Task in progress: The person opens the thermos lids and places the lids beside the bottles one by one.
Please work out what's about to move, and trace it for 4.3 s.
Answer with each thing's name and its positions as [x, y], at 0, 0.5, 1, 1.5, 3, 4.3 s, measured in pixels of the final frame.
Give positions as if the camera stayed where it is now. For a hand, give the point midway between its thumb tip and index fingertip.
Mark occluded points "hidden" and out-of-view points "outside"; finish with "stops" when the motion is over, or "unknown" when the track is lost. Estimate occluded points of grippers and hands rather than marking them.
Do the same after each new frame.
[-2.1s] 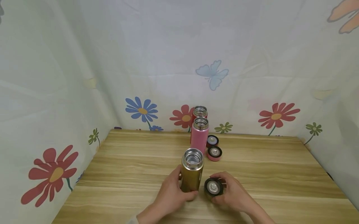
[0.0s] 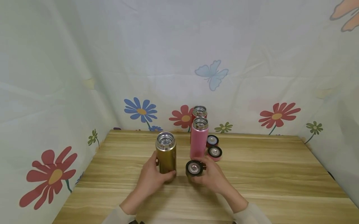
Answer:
gold thermos bottle: [167, 155] [163, 152] [160, 148] [158, 144] [156, 134] [155, 129]
black-rimmed gold thermos lid: [194, 169] [189, 164] [183, 161] [180, 158] [175, 148] [175, 144]
left hand: [167, 160] [163, 156] [160, 153] [158, 149] [156, 138] [155, 133]
right hand: [188, 167] [185, 162] [179, 159] [176, 156] [172, 145] [171, 142]

